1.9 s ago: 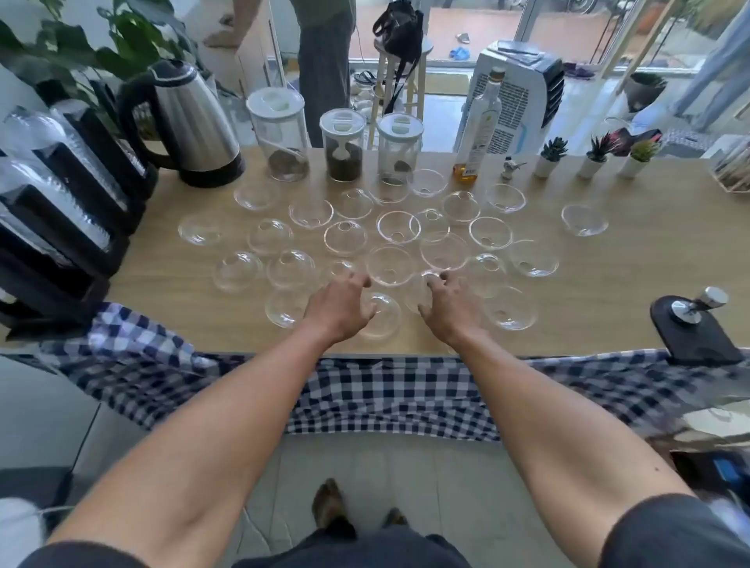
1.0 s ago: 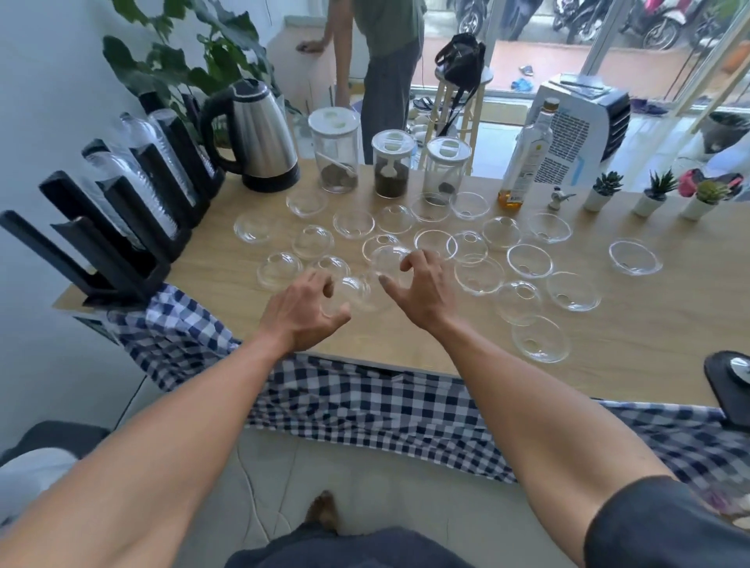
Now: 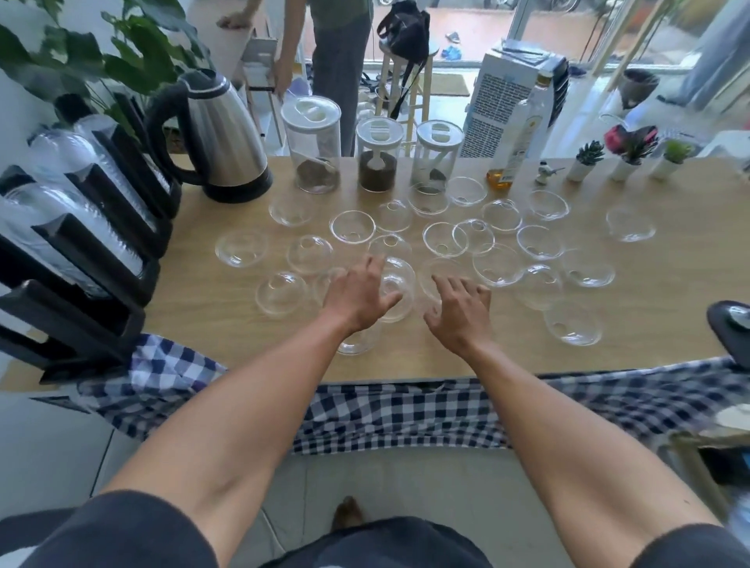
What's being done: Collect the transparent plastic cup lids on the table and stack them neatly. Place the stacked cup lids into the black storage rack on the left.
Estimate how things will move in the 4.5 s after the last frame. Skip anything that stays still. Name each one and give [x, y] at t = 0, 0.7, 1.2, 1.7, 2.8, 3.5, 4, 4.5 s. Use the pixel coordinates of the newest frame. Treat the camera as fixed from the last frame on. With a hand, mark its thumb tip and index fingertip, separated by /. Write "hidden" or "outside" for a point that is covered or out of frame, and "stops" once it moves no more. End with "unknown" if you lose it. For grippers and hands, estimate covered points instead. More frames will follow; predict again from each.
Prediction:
clear plastic dome lid: [391, 281] [393, 295] [393, 295] [393, 295] [393, 295] [395, 297] [387, 284] [255, 270]
clear plastic dome lid: [393, 299] [393, 299] [393, 299] [393, 299] [393, 299] [395, 299] [387, 285] [256, 272]
clear plastic dome lid: [393, 301] [393, 301] [393, 301] [393, 301] [393, 301] [396, 302] [388, 287] [258, 275]
clear plastic dome lid: [443, 279] [416, 247] [396, 292] [396, 294] [396, 294] [397, 296] [390, 283] [255, 271]
clear plastic dome lid: [355, 335] [355, 335] [354, 330] [361, 259] [397, 291] [396, 294] [389, 282] [254, 269]
left hand: [401, 291]/[382, 253] [395, 321]/[356, 278] [378, 349]/[333, 286] [401, 273]/[343, 247] [421, 307]/[368, 277] [376, 305]/[376, 294] [362, 283]/[364, 278] [204, 270]/[213, 266]
right hand: [432, 309]/[436, 282] [438, 257]/[432, 252] [419, 297]/[417, 296] [424, 279]/[425, 270] [430, 282]/[422, 278] [420, 294]/[410, 290] [417, 269]/[405, 267] [291, 244]/[278, 251]

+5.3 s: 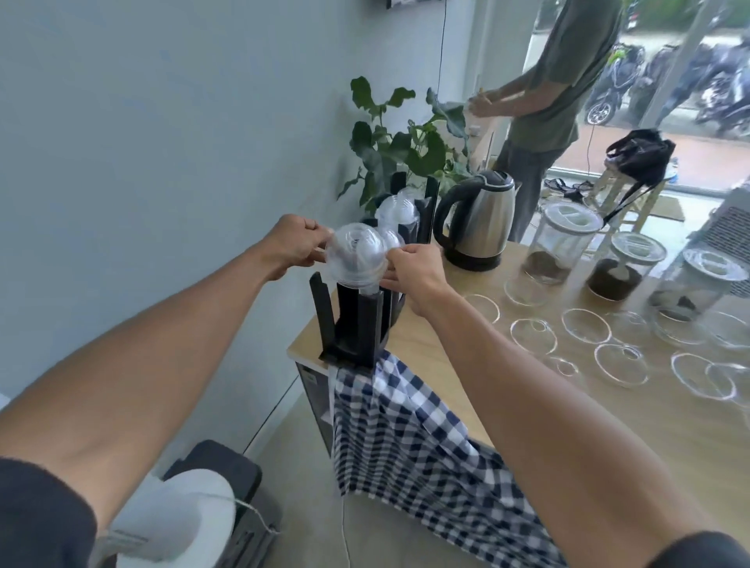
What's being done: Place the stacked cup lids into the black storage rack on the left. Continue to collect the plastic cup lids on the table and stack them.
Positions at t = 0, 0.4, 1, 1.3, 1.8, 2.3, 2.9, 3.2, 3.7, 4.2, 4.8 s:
clear plastic dome lid: [356, 255] [356, 287] [352, 321] [354, 330] [352, 330] hidden hidden hidden hidden hidden hidden
clear plastic dome lid: [356, 258] [356, 289] [352, 323] [354, 332] [352, 332] hidden hidden hidden hidden hidden hidden
clear plastic dome lid: [356, 260] [356, 291] [352, 325] [354, 333] [352, 333] hidden hidden hidden hidden hidden hidden
clear plastic dome lid: [356, 254] [356, 286] [352, 320] [354, 329] [352, 329] hidden hidden hidden hidden hidden hidden
clear plastic dome lid: [356, 252] [359, 285] [355, 321] [357, 332] stops
clear plastic dome lid: [503, 362] [503, 362] [503, 362] [503, 362] [503, 362] [503, 362] [503, 362] [503, 362] [510, 363] [489, 359] [539, 333]
clear plastic dome lid: [558, 379] [558, 379] [558, 379] [558, 379] [558, 379] [558, 379] [558, 379] [558, 379] [558, 379] [536, 327] [541, 344]
left hand: [334, 236]/[330, 247] [337, 279]/[331, 279] [331, 312]/[333, 310] [324, 324]/[328, 323] [308, 329]/[315, 330] [370, 402]/[359, 385] [522, 426]/[495, 381] [539, 404]/[521, 356] [526, 384]/[513, 359] [501, 377]/[489, 346] [547, 352]/[532, 313]
right hand: [393, 258]/[387, 266] [381, 292]/[383, 295] [384, 329]/[383, 330] [385, 343]/[391, 339] [399, 339]/[400, 337] [440, 396]/[455, 368] [571, 444]/[581, 403] [586, 425]/[595, 390] [547, 399]/[562, 383] [523, 342]/[551, 320] [580, 349]/[583, 335]

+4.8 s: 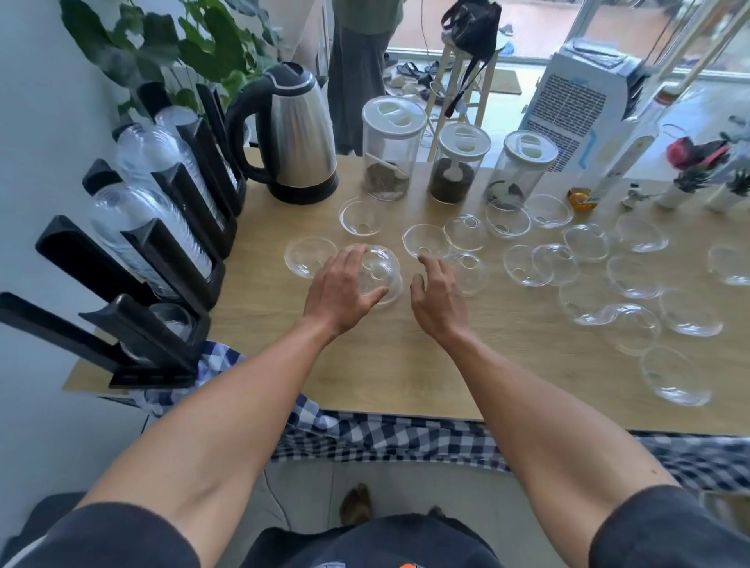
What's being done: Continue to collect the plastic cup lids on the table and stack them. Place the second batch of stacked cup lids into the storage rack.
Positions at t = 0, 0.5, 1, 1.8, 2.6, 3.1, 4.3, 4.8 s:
clear plastic dome lid: [375, 271] [380, 281] [380, 281] [380, 281] [380, 281] [375, 271] [61, 248] [82, 291]
clear plastic dome lid: [379, 279] [379, 279] [379, 279] [379, 279] [379, 279] [375, 273] [61, 254] [81, 295]
clear plastic dome lid: [379, 281] [379, 281] [379, 281] [379, 281] [379, 281] [375, 276] [66, 256] [84, 298]
clear plastic dome lid: [311, 256] [311, 256] [311, 249] [344, 223] [381, 278] [375, 269] [60, 240] [82, 285]
clear plastic dome lid: [427, 241] [427, 241] [422, 237] [383, 276] [380, 280] [375, 270] [60, 245] [83, 289]
left hand: [386, 291]/[364, 249] [366, 274]/[355, 246] [308, 272]/[326, 258] [326, 244]/[333, 227] [348, 279]/[359, 278] [348, 275]/[354, 267] outside [40, 292]/[36, 288]
right hand: [419, 277]/[421, 259] [426, 270]/[423, 249] [431, 267]/[416, 255] [404, 286]/[403, 284] [411, 273]/[411, 269] [389, 277]/[389, 261] [123, 250]/[126, 252] [127, 295]/[137, 294]

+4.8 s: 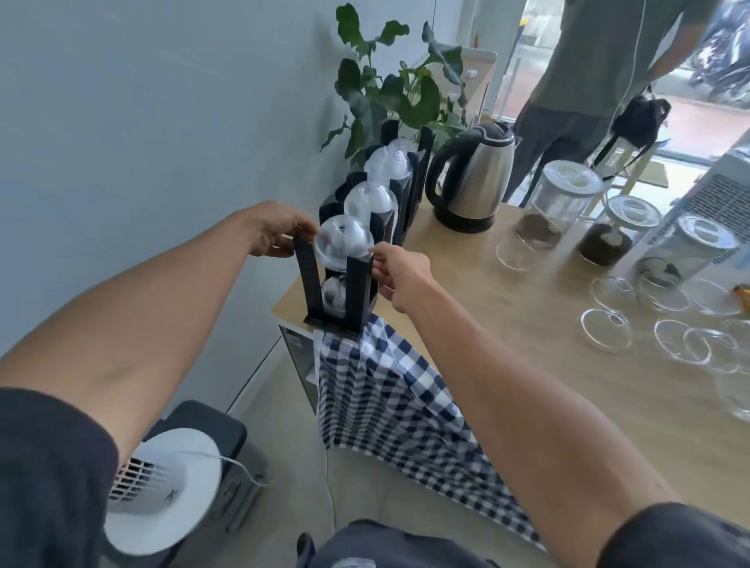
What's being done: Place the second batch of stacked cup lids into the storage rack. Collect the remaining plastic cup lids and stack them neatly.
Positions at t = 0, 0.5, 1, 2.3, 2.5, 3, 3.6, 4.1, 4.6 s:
clear plastic dome lid: [343, 244] [340, 281] [340, 287] hidden hidden hidden hidden hidden hidden
clear plastic dome lid: [343, 246] [340, 283] [340, 289] hidden hidden hidden hidden hidden hidden
clear plastic dome lid: [343, 248] [339, 284] [339, 291] hidden hidden hidden hidden hidden hidden
clear plastic dome lid: [343, 240] [340, 277] [340, 284] hidden hidden hidden hidden hidden hidden
clear plastic dome lid: [343, 242] [340, 280] [340, 286] hidden hidden hidden hidden hidden hidden
clear plastic dome lid: [517, 253] [517, 253] [517, 253] [517, 253] [517, 253] [518, 253] [563, 235] [601, 263] [603, 300]
clear plastic dome lid: [606, 329] [606, 329] [606, 329] [606, 329] [606, 329] [603, 329] [614, 287] [604, 298] [604, 298]
left hand: [319, 237]/[317, 234] [317, 275]/[316, 271] [310, 269]/[314, 269] [564, 309]/[554, 277] [563, 304]/[560, 276] [527, 277]/[537, 267] [563, 238]/[573, 230] [578, 262]/[581, 254] [583, 287]/[574, 286]
right hand: [369, 254]/[373, 256] [371, 291]/[367, 290] [373, 284]/[376, 291] [595, 329]/[613, 323] [605, 333]/[621, 324] [583, 333]/[605, 327] [592, 296]/[618, 288] [607, 304]/[645, 290] [658, 360]/[656, 345]

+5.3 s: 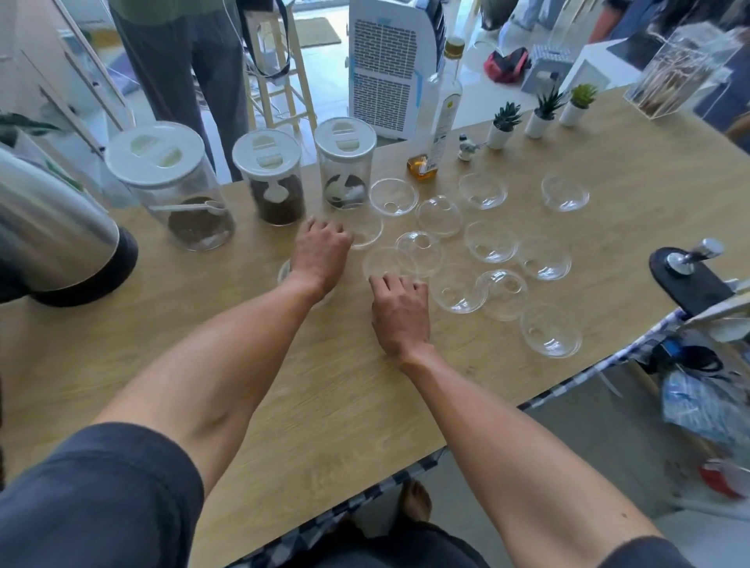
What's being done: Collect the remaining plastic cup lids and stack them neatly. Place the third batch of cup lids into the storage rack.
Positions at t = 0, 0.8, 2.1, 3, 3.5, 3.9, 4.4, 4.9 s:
clear plastic dome lid: [299, 279] [299, 279] [301, 281] outside outside outside outside outside
clear plastic dome lid: [299, 281] [299, 281] [301, 284] outside outside outside outside outside
clear plastic dome lid: [299, 282] [299, 282] [300, 287] outside outside outside outside outside
clear plastic dome lid: [390, 269] [309, 272] [300, 280] outside outside outside outside outside
clear plastic dome lid: [355, 227] [260, 229] [301, 277] outside outside outside outside outside
left hand: [333, 241]/[345, 241] [232, 250]/[231, 241] [273, 291]/[283, 285] outside outside outside outside outside
right hand: [388, 306]/[377, 293] [334, 284]/[334, 276] [313, 281]/[307, 272] [50, 411]/[36, 411] outside outside outside outside

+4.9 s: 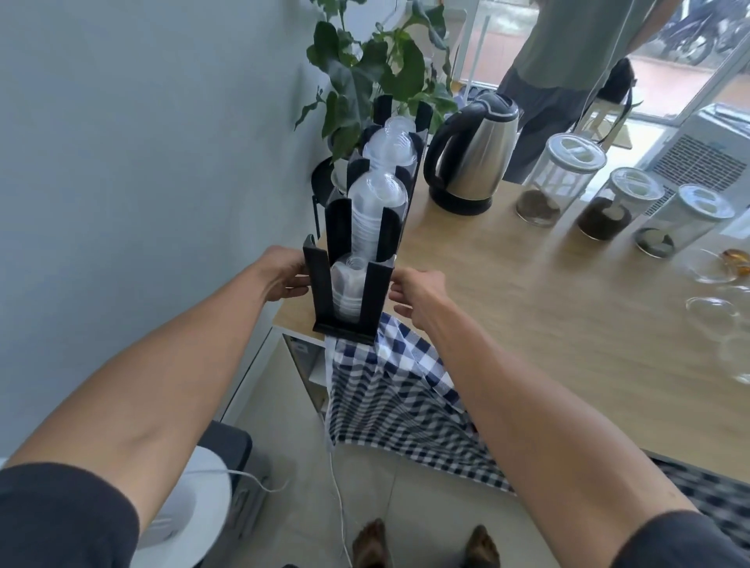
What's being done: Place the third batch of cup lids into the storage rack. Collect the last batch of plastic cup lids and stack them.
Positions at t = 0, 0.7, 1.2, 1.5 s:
left hand: [321, 269]/[322, 266] [432, 210]/[417, 179] [670, 313]/[642, 273] outside/[737, 320]
right hand: [387, 280]/[388, 284] [490, 231]/[495, 207] [699, 338]/[716, 306] outside

